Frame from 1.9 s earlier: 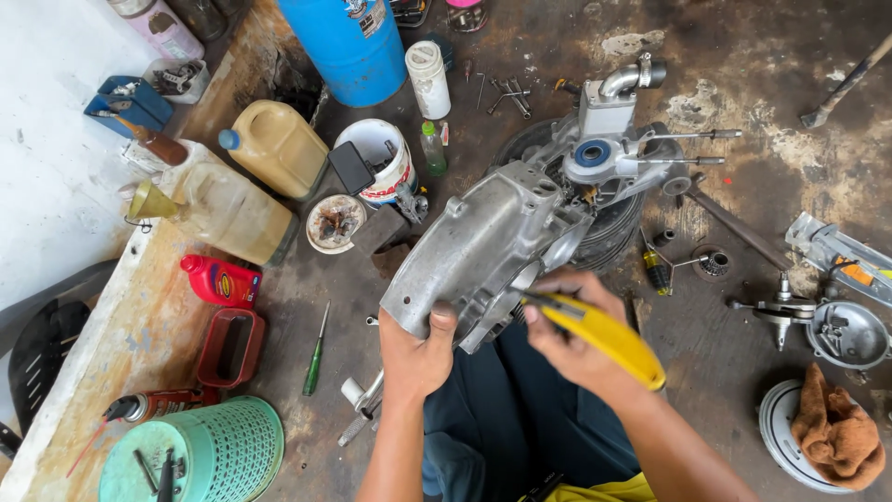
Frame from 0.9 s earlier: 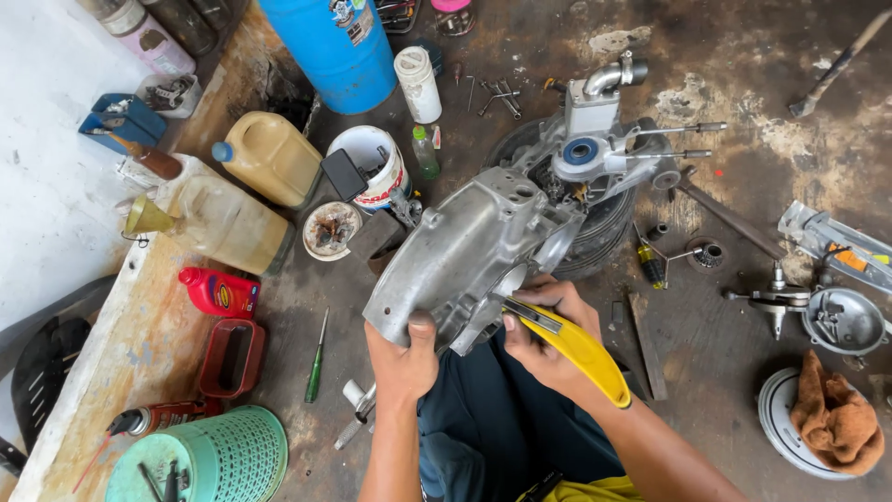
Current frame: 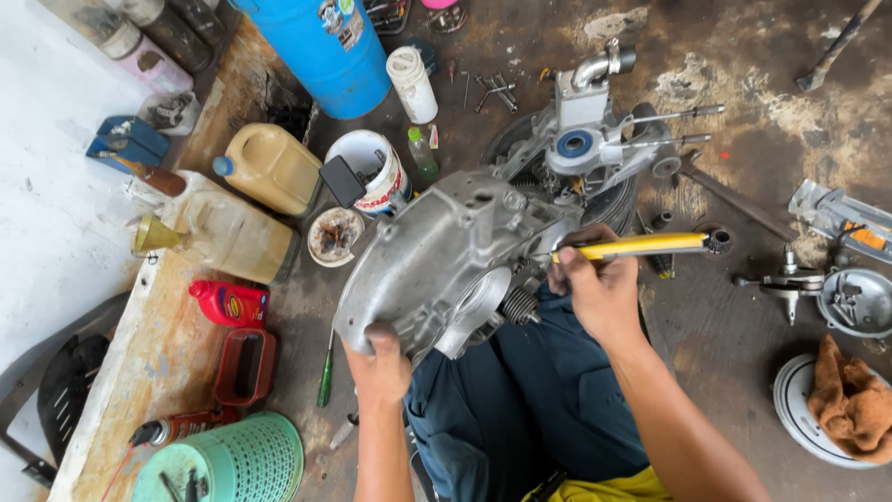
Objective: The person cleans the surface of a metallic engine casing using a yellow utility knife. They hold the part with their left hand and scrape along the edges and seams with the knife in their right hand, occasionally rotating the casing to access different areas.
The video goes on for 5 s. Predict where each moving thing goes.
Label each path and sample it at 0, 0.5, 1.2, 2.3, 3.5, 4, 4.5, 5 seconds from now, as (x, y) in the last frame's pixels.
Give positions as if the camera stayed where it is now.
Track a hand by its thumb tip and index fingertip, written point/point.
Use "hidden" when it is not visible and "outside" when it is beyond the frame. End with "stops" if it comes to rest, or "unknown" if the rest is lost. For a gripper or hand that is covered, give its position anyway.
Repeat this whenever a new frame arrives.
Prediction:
yellow utility knife: (634, 247) (641, 245) (620, 296) (520, 268) (503, 320) (518, 336) (553, 331) (543, 324)
left hand: (378, 338)/(384, 289) (397, 340)/(394, 292) (389, 339)/(404, 306) (388, 312)/(411, 308) (396, 309)/(416, 293) (398, 309)/(414, 284) (399, 311)/(418, 292) (402, 309)/(420, 297)
right hand: (566, 247)/(564, 250) (591, 239)/(582, 246) (560, 273)/(568, 261) (480, 256)/(529, 208) (491, 283)/(497, 286) (480, 297)/(499, 284) (524, 300)/(529, 274) (507, 298)/(522, 268)

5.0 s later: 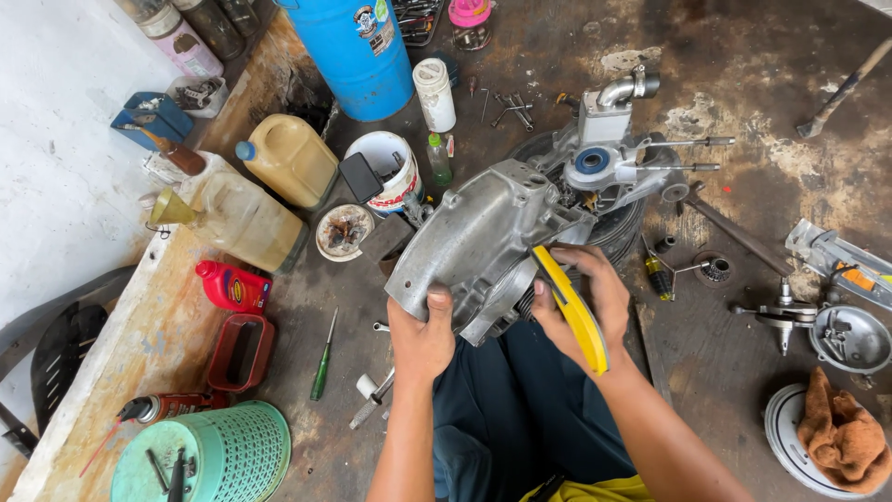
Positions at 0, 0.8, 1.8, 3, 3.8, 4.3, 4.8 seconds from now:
silver metal engine casing half: (484, 245) (479, 247) (478, 250) (465, 257) (474, 255) (490, 245) (489, 245)
yellow utility knife: (573, 307) (573, 298) (575, 299) (580, 270) (600, 265) (610, 301) (534, 319)
left hand: (436, 285)/(448, 280) (438, 288)/(446, 279) (435, 288)/(450, 281) (432, 295)/(451, 310) (434, 300)/(461, 290) (437, 294)/(458, 277) (435, 292)/(458, 271)
right hand: (540, 280)/(556, 253) (540, 270)/(534, 250) (539, 271)/(530, 255) (527, 260)/(536, 248) (544, 256)/(547, 244) (553, 304)/(537, 265) (525, 306)/(507, 242)

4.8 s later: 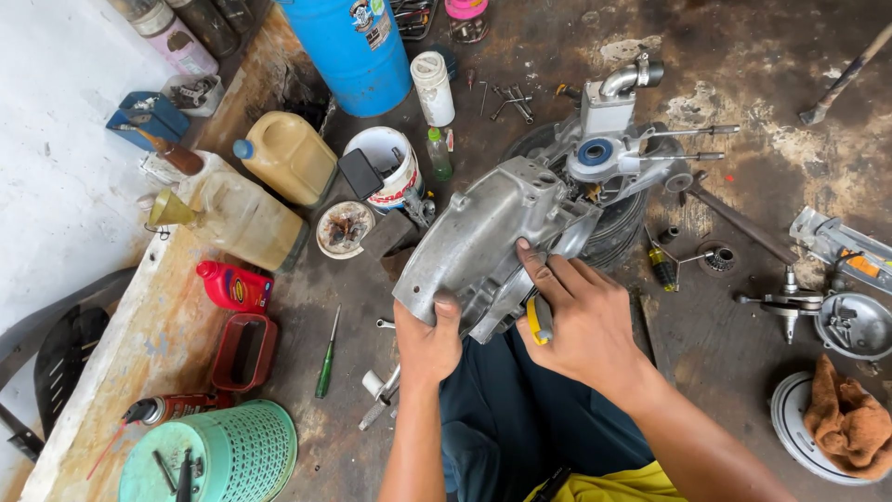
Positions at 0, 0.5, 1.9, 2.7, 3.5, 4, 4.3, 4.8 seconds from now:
yellow utility knife: (538, 319) (639, 300) (537, 367) (536, 368) (553, 356) (535, 351) (560, 337) (548, 320)
left hand: (436, 294)/(459, 271) (434, 304)/(456, 289) (441, 289)/(456, 298) (440, 292)/(455, 308) (414, 291)/(448, 305) (409, 287)/(452, 289) (404, 283)/(448, 288) (412, 285)/(446, 300)
right hand: (528, 306)/(508, 242) (578, 301)/(567, 279) (495, 360)/(519, 336) (492, 352)/(519, 336) (497, 347)/(499, 332) (484, 347)/(478, 336) (501, 341)/(505, 320) (486, 331)/(502, 314)

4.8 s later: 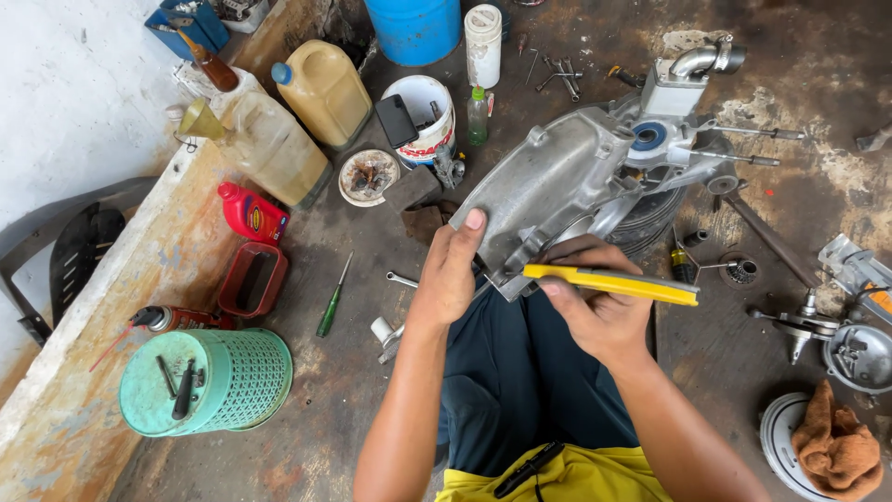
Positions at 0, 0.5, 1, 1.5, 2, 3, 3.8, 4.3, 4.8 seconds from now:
silver metal engine casing half: (549, 192) (537, 194) (533, 190) (533, 190) (537, 188) (534, 188) (533, 191) (519, 180) (519, 179)
yellow utility knife: (610, 282) (589, 254) (582, 242) (576, 242) (574, 237) (574, 227) (635, 218) (622, 245) (596, 209)
left hand: (471, 227)/(496, 251) (467, 214)/(489, 222) (466, 211)/(473, 242) (464, 208)/(473, 241) (464, 206)/(474, 241) (464, 210)/(470, 242) (474, 209)/(496, 212) (473, 181)/(493, 180) (474, 183)/(490, 215)
right hand: (544, 282)/(562, 269) (525, 260)/(535, 250) (522, 254)/(529, 242) (518, 267)/(525, 246) (521, 265)/(525, 244) (526, 259)/(526, 245) (593, 233)/(579, 219) (562, 257)/(566, 241) (541, 236)/(538, 233)

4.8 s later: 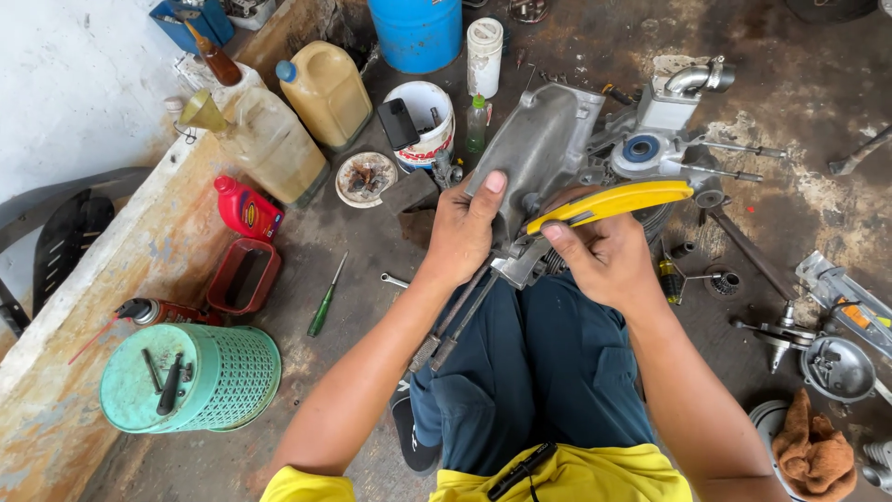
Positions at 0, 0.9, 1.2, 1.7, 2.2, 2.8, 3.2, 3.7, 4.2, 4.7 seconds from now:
yellow utility knife: (610, 202) (606, 216) (604, 230) (604, 244) (597, 265) (603, 262) (604, 256) (608, 265) (607, 263) (662, 249)
left hand: (496, 173)/(506, 207) (501, 178)/(510, 220) (506, 180)/(512, 223) (507, 177)/(512, 226) (503, 174)/(507, 219) (499, 173)/(503, 222) (505, 174)/(504, 222) (508, 179)/(504, 226) (505, 182)/(504, 224) (511, 186)/(504, 228)
right hand: (556, 227)/(553, 225) (540, 237)/(547, 231) (534, 235)/(551, 231) (532, 237)/(551, 236) (520, 245)/(538, 236) (524, 247)/(543, 236) (528, 247)/(545, 232) (530, 255)/(546, 236) (530, 255)/(547, 242) (591, 243)/(601, 228)

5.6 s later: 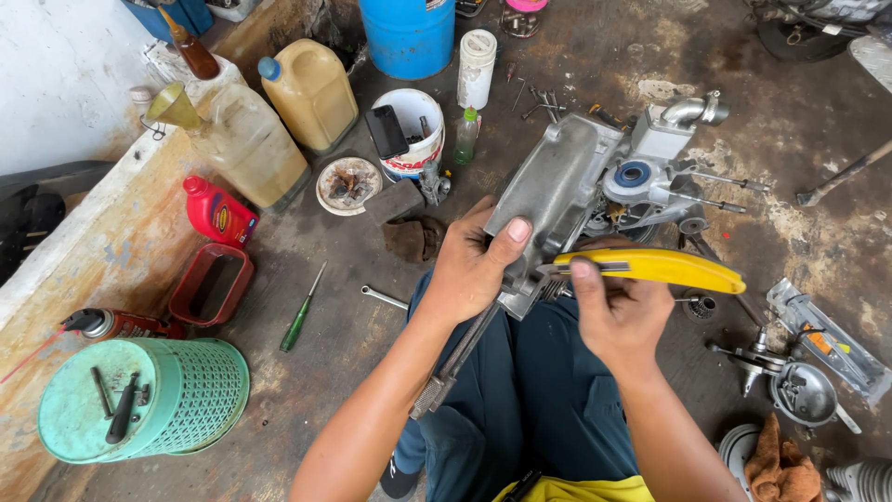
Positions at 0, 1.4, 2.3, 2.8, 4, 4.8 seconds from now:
silver metal engine casing half: (553, 202) (557, 203) (558, 207) (556, 205) (573, 212) (573, 216)
yellow utility knife: (651, 265) (673, 250) (564, 341) (666, 340) (633, 317) (647, 326)
left hand: (524, 223)/(519, 256) (523, 221)/(524, 250) (521, 218)/(525, 247) (516, 222)/(519, 248) (522, 246)/(532, 240) (523, 249)/(532, 241)
right hand: (581, 265)/(587, 262) (617, 254)/(612, 239) (529, 297)/(524, 294) (618, 288)/(611, 274) (577, 312)/(590, 298) (594, 302)/(604, 288)

